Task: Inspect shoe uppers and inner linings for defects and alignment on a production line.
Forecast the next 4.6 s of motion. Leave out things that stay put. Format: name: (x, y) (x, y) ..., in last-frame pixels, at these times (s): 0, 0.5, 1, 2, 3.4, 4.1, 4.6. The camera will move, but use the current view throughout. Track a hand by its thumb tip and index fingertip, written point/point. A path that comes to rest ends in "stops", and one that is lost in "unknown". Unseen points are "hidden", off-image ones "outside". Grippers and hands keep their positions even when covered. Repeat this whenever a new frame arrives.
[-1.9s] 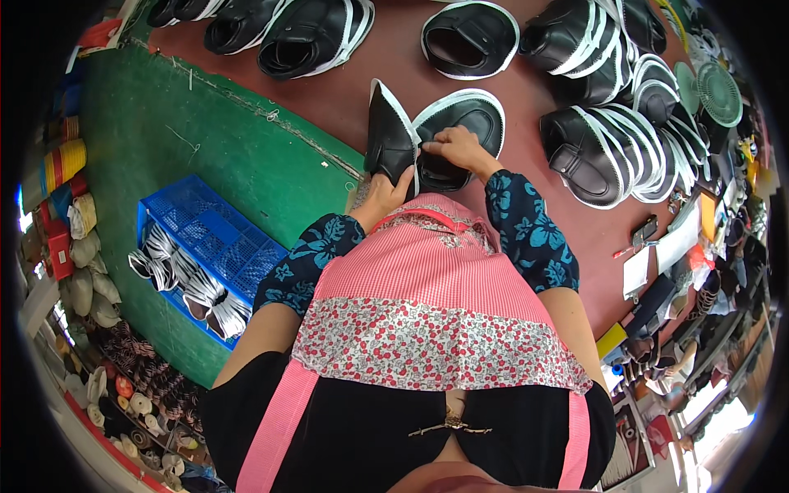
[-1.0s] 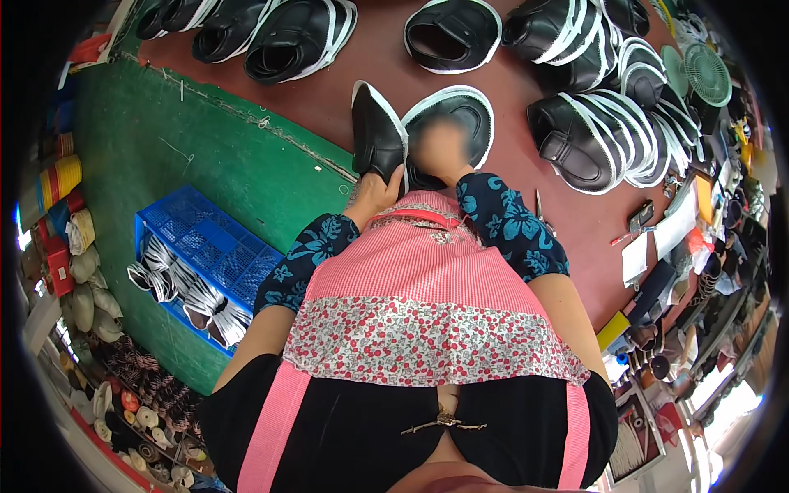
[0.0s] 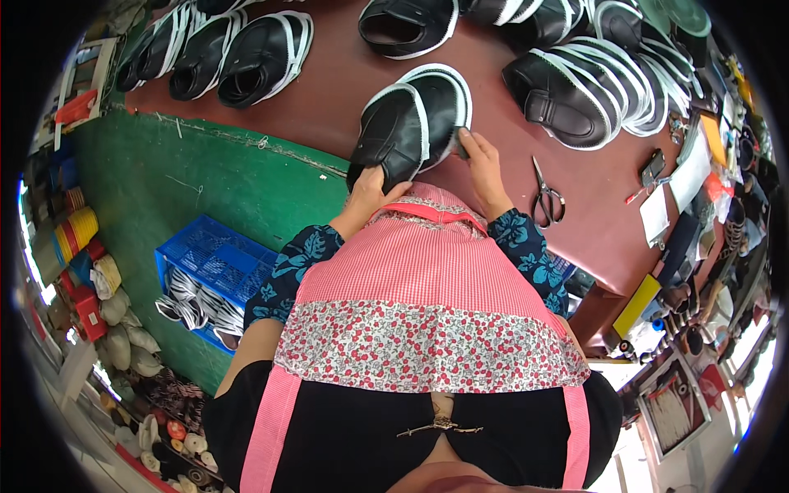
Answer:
black shoe upper with white edging: (390, 138) (337, 133) (407, 124) hidden hidden hidden hidden
stack of black shoe uppers: (589, 92) (589, 92) (589, 92) (600, 86) (505, 105) stops
black shoe upper with white edging: (554, 101) (554, 101) (554, 101) (557, 86) (460, 99) (474, 101) (474, 100)
small dark hand tool: (462, 144) (481, 149) (483, 150) (571, 136) hidden hidden (508, 133)
left hand: (404, 183)/(389, 169) (339, 162)/(335, 146) (397, 172)/(393, 163) (498, 115)/(516, 107) (462, 159)/(448, 147) (480, 162)/(477, 156) (492, 155)/(486, 145)
right hand: (466, 133)/(455, 138) (487, 135)/(475, 137) (486, 136)/(475, 145) (581, 134)/(568, 127) (529, 107)/(517, 111) (473, 122)/(486, 127) (495, 129)/(505, 136)

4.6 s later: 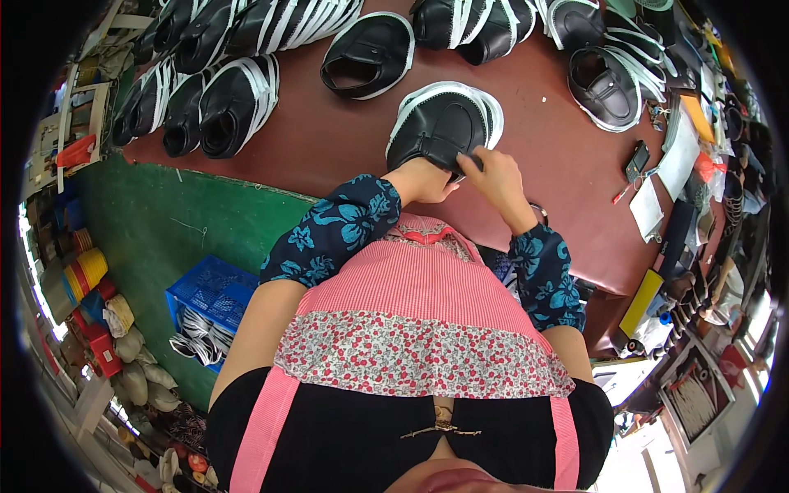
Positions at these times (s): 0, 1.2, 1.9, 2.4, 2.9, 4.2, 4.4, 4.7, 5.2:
black shoe upper with white edging: (436, 132) (435, 133) (343, 162) (307, 149) (335, 73) (379, 56) stops
black shoe upper with white edging: hidden hidden (433, 138) (433, 138) (433, 138) (403, 151) (409, 139) (406, 134) (372, 146)
black shoe upper with white edging: hidden hidden hidden hidden hidden (462, 140) (462, 140) (462, 140) (423, 146)
small dark hand tool: (470, 161) (458, 143) (489, 169) (488, 166) (489, 170) (496, 165) (460, 149) (468, 132) (502, 150)
left hand: (459, 184)/(455, 174) (457, 190)/(448, 172) (342, 163)/(345, 157) (328, 176)/(319, 174) (353, 116)/(347, 110) (418, 201)/(409, 179) (431, 194)/(421, 171) (432, 187)/(425, 167) (391, 177)/(390, 160)
right hand: (455, 159)/(468, 164) (446, 139)/(457, 143) (482, 164)/(477, 166) (475, 163)/(475, 164) (476, 165)/(476, 167) (482, 159)/(485, 162) (456, 144)/(469, 149) (461, 127)/(471, 136) (497, 139)/(488, 147)

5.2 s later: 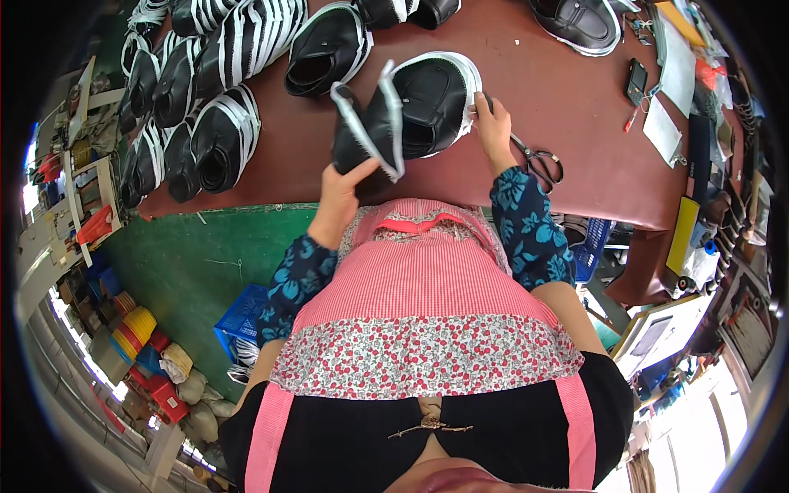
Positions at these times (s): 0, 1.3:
black shoe upper with white edging: (355, 138) (378, 125)
black shoe upper with white edging: (386, 120) (413, 105)
small dark hand tool: (487, 104) (453, 132)
left hand: (375, 162)/(372, 146) (409, 164)/(400, 146)
right hand: (478, 94)/(473, 106) (449, 125)/(458, 129)

